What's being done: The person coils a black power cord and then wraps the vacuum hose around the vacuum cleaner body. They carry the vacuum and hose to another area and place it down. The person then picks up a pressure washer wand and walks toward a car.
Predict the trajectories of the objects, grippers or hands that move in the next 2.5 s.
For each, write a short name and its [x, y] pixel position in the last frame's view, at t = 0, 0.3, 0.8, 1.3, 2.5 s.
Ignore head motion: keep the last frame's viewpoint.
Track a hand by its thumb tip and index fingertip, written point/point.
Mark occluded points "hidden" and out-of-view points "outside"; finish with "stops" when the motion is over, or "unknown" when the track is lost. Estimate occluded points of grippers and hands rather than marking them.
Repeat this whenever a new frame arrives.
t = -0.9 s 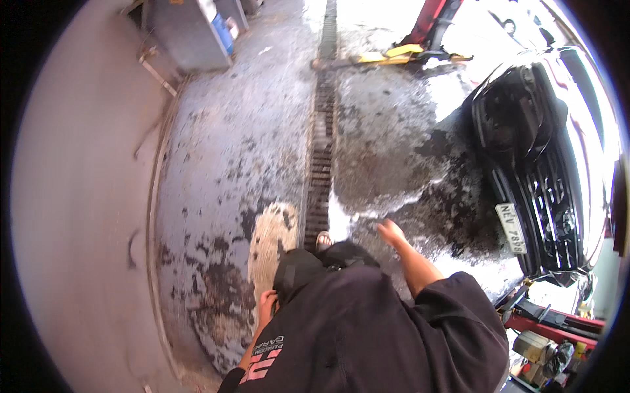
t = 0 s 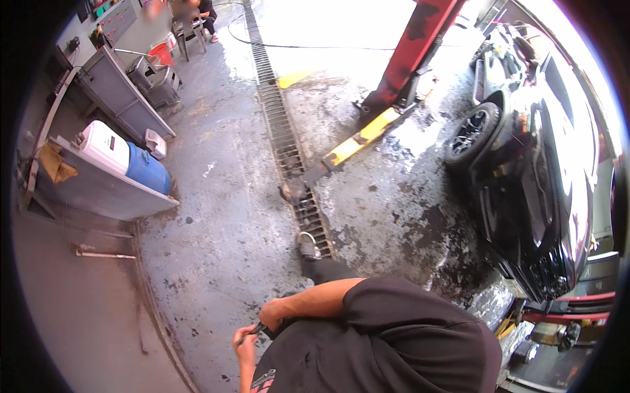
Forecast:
black pressure washer wand: [254, 331] [217, 273] [177, 113] [191, 105] outside
left hand: [253, 338]/[254, 335] [208, 275]/[210, 273] [179, 113]/[181, 114] [193, 96]/[193, 101] outside
right hand: [278, 333]/[273, 325] [237, 262]/[233, 255] [247, 128]/[255, 132] [308, 64]/[311, 70] outside

